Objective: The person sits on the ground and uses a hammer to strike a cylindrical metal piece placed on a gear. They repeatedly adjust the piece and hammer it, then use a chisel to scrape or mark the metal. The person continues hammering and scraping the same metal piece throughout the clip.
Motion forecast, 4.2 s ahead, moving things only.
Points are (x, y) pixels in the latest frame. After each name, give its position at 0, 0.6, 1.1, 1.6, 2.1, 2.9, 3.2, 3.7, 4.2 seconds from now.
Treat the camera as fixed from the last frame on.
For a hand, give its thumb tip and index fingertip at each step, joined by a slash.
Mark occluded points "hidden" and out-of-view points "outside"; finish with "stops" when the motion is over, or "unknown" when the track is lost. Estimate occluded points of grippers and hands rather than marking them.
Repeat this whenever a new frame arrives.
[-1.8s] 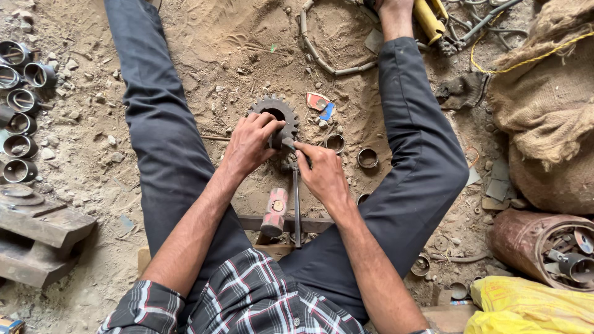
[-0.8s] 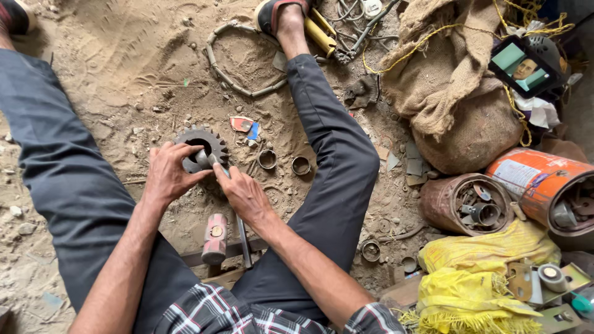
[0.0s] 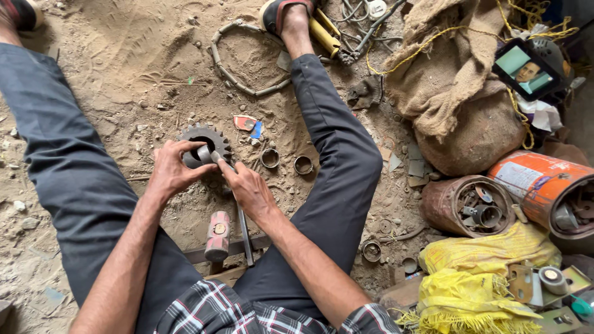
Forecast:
short cylindrical metal sleeve: (204, 154) (207, 155) (207, 151) (207, 153) (211, 155) (203, 150) (199, 152) (215, 151) (221, 150)
flat steel chisel: (223, 163) (224, 165) (235, 150) (237, 159) (228, 159) (223, 160) (225, 157) (229, 160) (231, 162)
left hand: (215, 170)/(205, 145) (215, 173)/(205, 147) (218, 163)/(208, 143) (215, 167)/(207, 142) (210, 169)/(214, 141) (215, 160)/(202, 137) (211, 161)/(194, 133) (217, 164)/(215, 138) (216, 163)/(219, 142)
right hand: (236, 172)/(221, 155) (228, 176)/(221, 158) (242, 155)/(241, 146) (243, 163)/(241, 150) (237, 162)/(231, 152) (229, 171)/(225, 156) (229, 162)/(225, 149) (235, 171)/(233, 157) (235, 175)/(233, 161)

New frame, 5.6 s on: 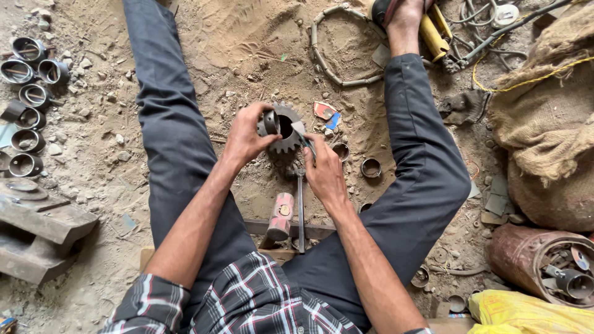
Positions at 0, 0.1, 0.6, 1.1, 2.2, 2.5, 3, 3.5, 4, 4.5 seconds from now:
short cylindrical metal sleeve: (269, 122) (270, 118) (279, 123) (298, 142) (299, 145) (299, 146) (288, 130) (298, 145) stops
flat steel chisel: (304, 137) (300, 135) (285, 137) (312, 120) stops
left hand: (282, 137)/(275, 110) (279, 135)/(271, 106) (285, 142)/(279, 109) (297, 159)/(312, 130) (295, 157)/(308, 131) (294, 157)/(307, 132) (292, 145)/(295, 115) (295, 156)/(308, 130) stops
right hand: (306, 149)/(306, 136) (301, 153)/(304, 138) (297, 154)/(305, 132) (310, 143)/(314, 138) (309, 140)/(313, 142) (310, 140)/(313, 142) (326, 133)/(333, 125) (309, 142)/(312, 142) stops

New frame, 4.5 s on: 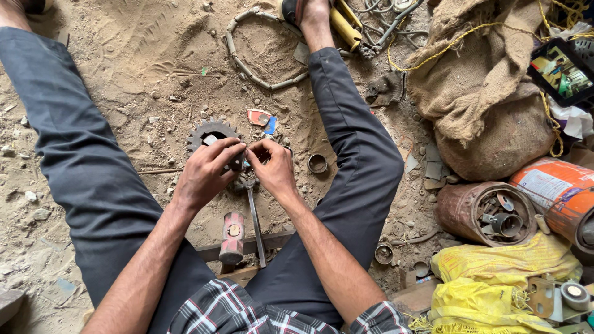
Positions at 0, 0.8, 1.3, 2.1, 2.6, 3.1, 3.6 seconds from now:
short cylindrical metal sleeve: (237, 160) (230, 157) (236, 160) (231, 145) (234, 151) (236, 156) (241, 160)
left hand: (237, 170)/(241, 144) (235, 170)/(234, 139) (237, 173)/(239, 144) (238, 161)/(226, 127) (238, 169)/(230, 136) (239, 171)/(242, 137) (238, 170)/(245, 143)
right hand: (247, 151)/(251, 152) (251, 145)/(252, 140) (245, 153)/(248, 152) (261, 137)/(255, 136) (244, 151)/(249, 153) (244, 154)/(245, 156) (249, 154)/(252, 158)

